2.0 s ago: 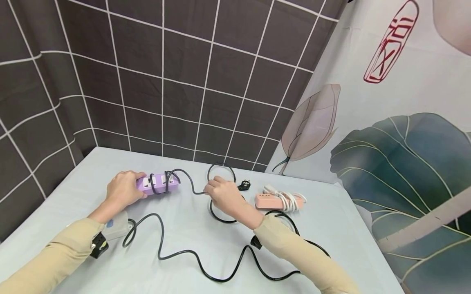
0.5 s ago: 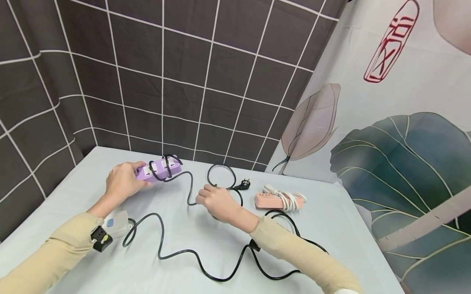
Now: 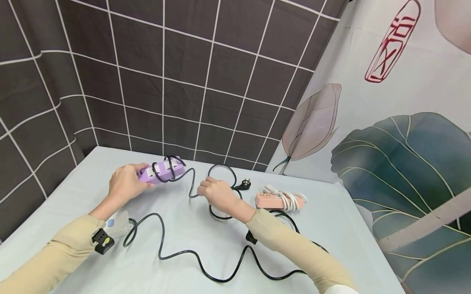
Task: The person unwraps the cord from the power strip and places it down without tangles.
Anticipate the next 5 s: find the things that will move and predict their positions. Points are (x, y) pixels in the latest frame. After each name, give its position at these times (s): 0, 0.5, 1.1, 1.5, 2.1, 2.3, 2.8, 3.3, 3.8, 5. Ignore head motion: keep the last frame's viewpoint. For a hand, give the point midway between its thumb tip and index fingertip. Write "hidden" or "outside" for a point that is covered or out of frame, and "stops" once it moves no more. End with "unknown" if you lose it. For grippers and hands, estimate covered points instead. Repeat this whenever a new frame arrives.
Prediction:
purple power strip with black cord: (160, 171) (163, 175) (168, 181) (170, 183) (166, 181) (164, 179) (163, 177) (163, 178) (164, 179) (167, 180)
left hand: (151, 175) (154, 178) (160, 183) (162, 184) (159, 183) (156, 181) (154, 180) (154, 180) (155, 181) (159, 182)
right hand: (207, 192) (204, 187) (204, 180) (206, 179) (210, 178) (211, 179) (207, 184) (200, 172) (196, 165) (195, 173)

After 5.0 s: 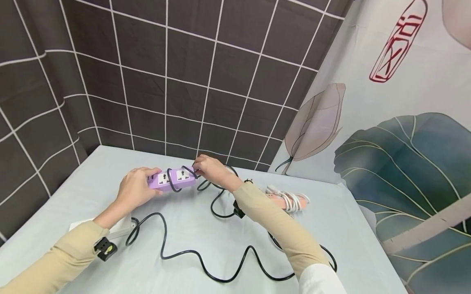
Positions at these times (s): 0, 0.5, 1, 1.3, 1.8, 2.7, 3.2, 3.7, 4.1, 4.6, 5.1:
right hand: (197, 172) (198, 171) (197, 170) (197, 167) (196, 164) (199, 164) (201, 167) (205, 171) (209, 175) (214, 177) (218, 176)

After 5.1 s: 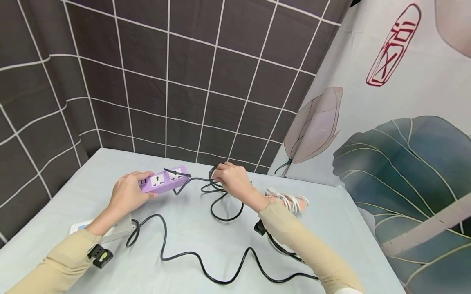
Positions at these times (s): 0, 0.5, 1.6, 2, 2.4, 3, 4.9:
purple power strip with black cord: (162, 180) (160, 180) (153, 187) (143, 187) (136, 188) (120, 185) (108, 185)
left hand: (155, 184) (153, 183) (147, 189) (137, 190) (128, 190) (111, 187) (101, 189)
right hand: (218, 177) (222, 171) (229, 159) (233, 161) (237, 164) (242, 174) (232, 180)

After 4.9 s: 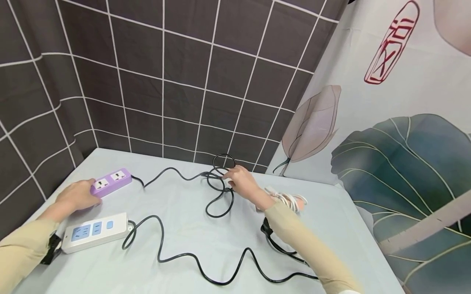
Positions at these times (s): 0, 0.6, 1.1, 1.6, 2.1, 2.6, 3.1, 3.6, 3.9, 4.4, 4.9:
left hand: (96, 190) (139, 182) (180, 192) (220, 203) (248, 202) (263, 192) (274, 190) (270, 198) (269, 201) (269, 204) (265, 204)
right hand: (230, 180) (238, 189) (249, 200) (265, 206) (278, 202) (286, 191) (288, 186) (286, 185) (284, 186) (281, 191) (280, 194)

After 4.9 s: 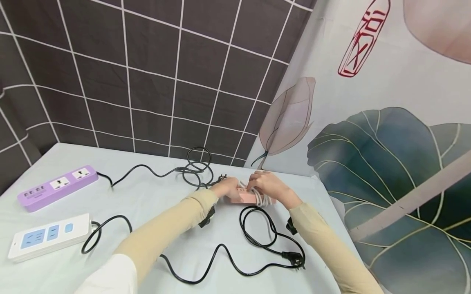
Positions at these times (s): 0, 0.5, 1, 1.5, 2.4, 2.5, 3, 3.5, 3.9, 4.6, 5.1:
left hand: (242, 198) (241, 198) (244, 197) (245, 199) (243, 202) (243, 201) (244, 201) (248, 201) (255, 199) (252, 196) (251, 198)
right hand: (257, 188) (250, 190) (256, 185) (261, 190) (274, 205) (273, 206) (273, 209) (274, 212) (277, 213) (284, 209) (287, 206)

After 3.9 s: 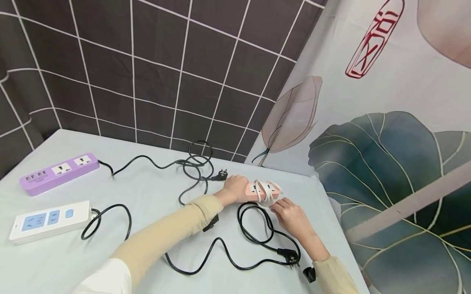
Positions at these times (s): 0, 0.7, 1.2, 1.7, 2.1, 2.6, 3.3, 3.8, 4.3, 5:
pink power strip with white cord: (258, 191) (256, 187) (255, 190) (255, 192) (255, 193) (254, 192) (251, 191) (248, 188) (246, 185) (248, 184)
left hand: (255, 196) (252, 193) (250, 195) (250, 195) (250, 198) (249, 196) (245, 195) (243, 193) (243, 192) (246, 190)
right hand: (276, 211) (283, 208) (286, 205) (288, 200) (287, 195) (291, 190) (302, 193) (307, 202) (311, 213) (311, 219)

